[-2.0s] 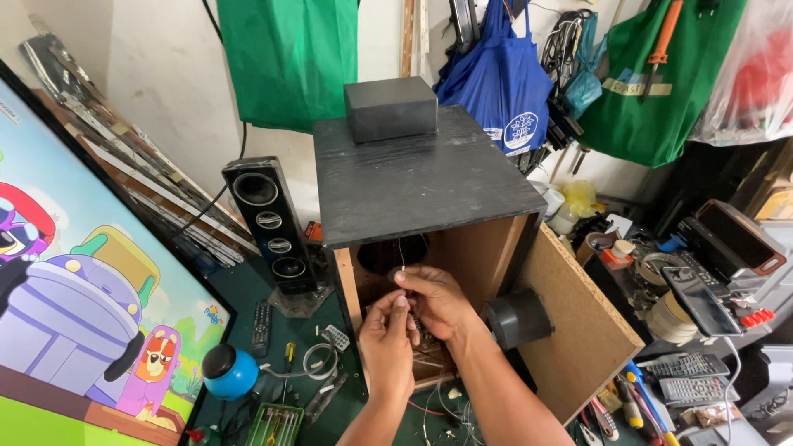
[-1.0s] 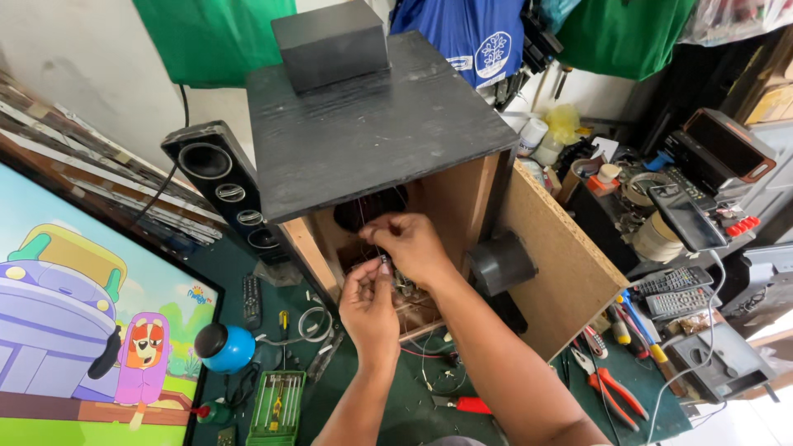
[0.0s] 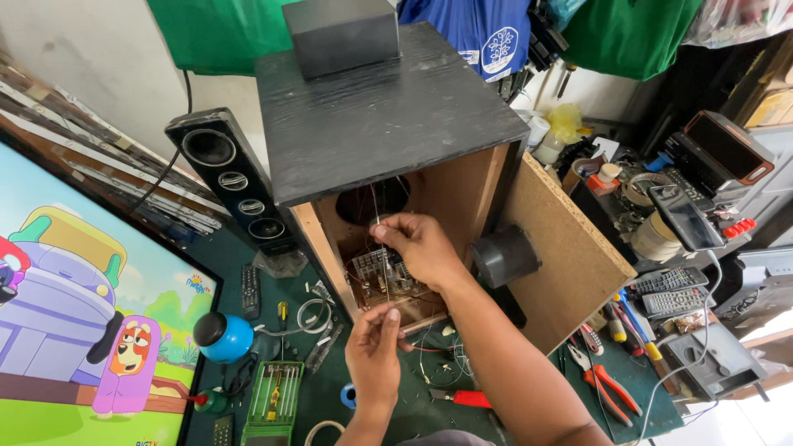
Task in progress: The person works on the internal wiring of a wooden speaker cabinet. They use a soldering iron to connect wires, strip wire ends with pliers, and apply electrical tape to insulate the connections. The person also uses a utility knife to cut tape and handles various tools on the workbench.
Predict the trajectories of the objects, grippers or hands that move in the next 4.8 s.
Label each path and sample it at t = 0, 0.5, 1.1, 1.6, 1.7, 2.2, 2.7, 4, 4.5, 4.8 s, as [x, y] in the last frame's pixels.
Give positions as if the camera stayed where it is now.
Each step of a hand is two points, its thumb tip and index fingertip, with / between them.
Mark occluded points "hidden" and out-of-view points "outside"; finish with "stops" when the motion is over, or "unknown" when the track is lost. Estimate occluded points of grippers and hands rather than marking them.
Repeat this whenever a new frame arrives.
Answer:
roll of masking tape: [326, 436] [326, 436] [324, 441] [376, 442] [380, 441] outside [403, 436] outside outside outside
red utility knife: [465, 398] [465, 398] [465, 398] [465, 398] [465, 398] [465, 398] [465, 398] [413, 432] [405, 426] [449, 411]
thin speaker wire: [383, 254] [403, 221] [445, 268] [427, 261] [423, 260] [405, 253] stops
left hand: [396, 323]/[397, 313] [430, 392]/[404, 349] outside outside outside outside outside/[401, 432] outside/[370, 421] outside/[377, 423] [355, 444]/[340, 417]
right hand: [377, 235]/[376, 241] [388, 250]/[386, 250] [454, 343]/[459, 320] outside/[404, 403] outside/[398, 415] [418, 445]/outside [421, 435]/[426, 434] outside/[418, 430] outside/[407, 429] [454, 429]/[450, 411]

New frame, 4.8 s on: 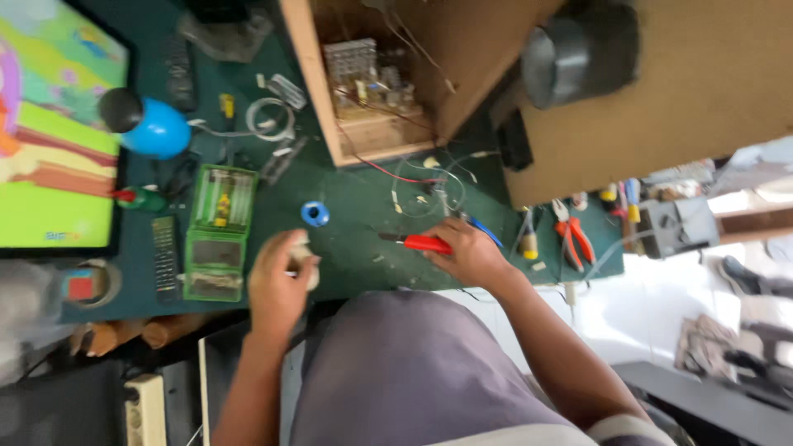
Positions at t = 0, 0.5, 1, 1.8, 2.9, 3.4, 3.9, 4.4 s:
roll of masking tape: [305, 264] [283, 255] [283, 255] hidden hidden hidden hidden hidden
thin speaker wire: [407, 40] [407, 40] [407, 40] outside outside outside outside outside
small piece of masking tape: [300, 237] [353, 215] [419, 198] hidden outside outside outside outside
left hand: [318, 261]/[302, 234] [359, 258]/[329, 207] [388, 227]/[393, 178] outside [395, 1]/outside outside [393, 4]/outside [395, 6]/outside
right hand: [424, 259]/[423, 242] [421, 239]/[421, 227] [428, 207]/[431, 216] unknown

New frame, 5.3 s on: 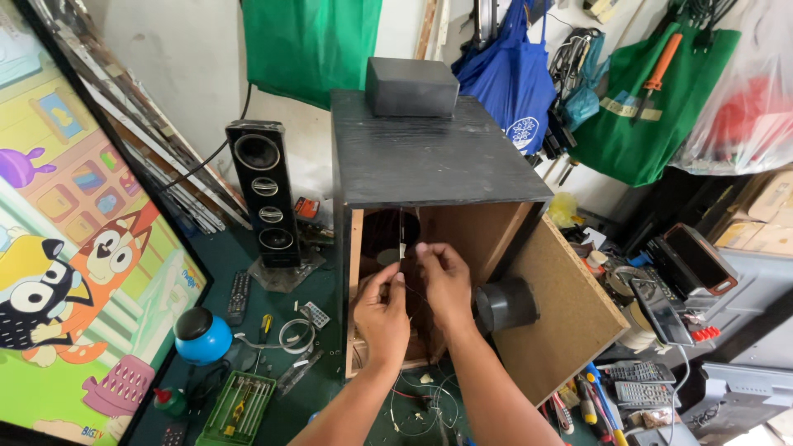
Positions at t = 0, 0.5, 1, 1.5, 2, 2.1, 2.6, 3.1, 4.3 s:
thin speaker wire: [401, 254] [396, 254] [393, 252] [394, 256] [394, 262] [396, 263] [392, 264] [387, 268] [390, 305]
left hand: [398, 284]/[399, 273] [400, 283]/[401, 271] [396, 282]/[397, 271] [396, 287]/[398, 280] [399, 291]/[401, 284] [399, 293]/[401, 286] [398, 299]/[399, 292] [396, 302]/[397, 295] [398, 382]/[399, 374]
right hand: [422, 254]/[420, 265] [403, 258]/[394, 258] [395, 259]/[389, 257] [391, 254]/[396, 259] [394, 251]/[392, 250] [397, 249]/[391, 250] [396, 250]/[394, 250] [386, 249]/[389, 248] [392, 280]/[390, 281]

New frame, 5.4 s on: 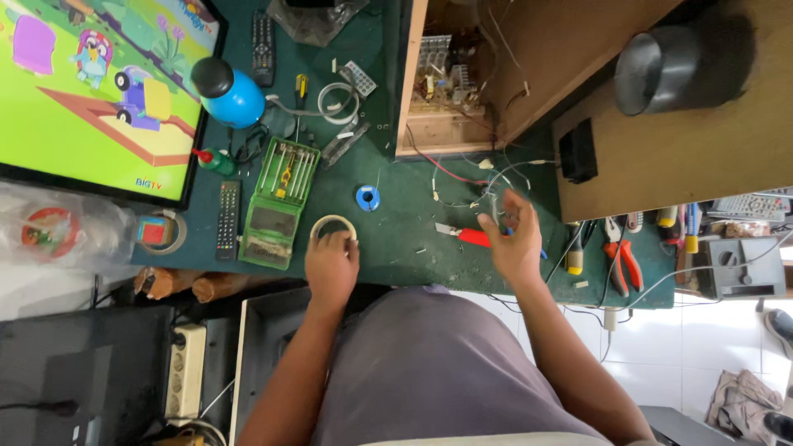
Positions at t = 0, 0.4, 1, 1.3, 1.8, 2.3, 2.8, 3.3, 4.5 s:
roll of masking tape: [333, 234] [397, 244] [401, 275] [398, 262] [395, 274] [407, 274] [386, 266] [388, 253] [347, 228]
red utility knife: [470, 235] [470, 235] [470, 235] [470, 235] [470, 235] [470, 235] [474, 236] [433, 245] [468, 230]
left hand: [356, 249]/[351, 244] [394, 277]/[388, 266] [396, 304]/[396, 294] [395, 296]/[394, 287] [391, 306]/[390, 295] [411, 277]/[420, 263] [388, 268]/[388, 236] [392, 257]/[389, 225] [422, 250]/[400, 186]
right hand: [483, 228]/[504, 204] [421, 272]/[424, 235] [422, 279]/[429, 282] [416, 275]/[412, 258] [419, 276]/[424, 277] [421, 251]/[431, 249] [476, 259]/[473, 234] [436, 263]/[429, 244] [463, 209]/[453, 199]

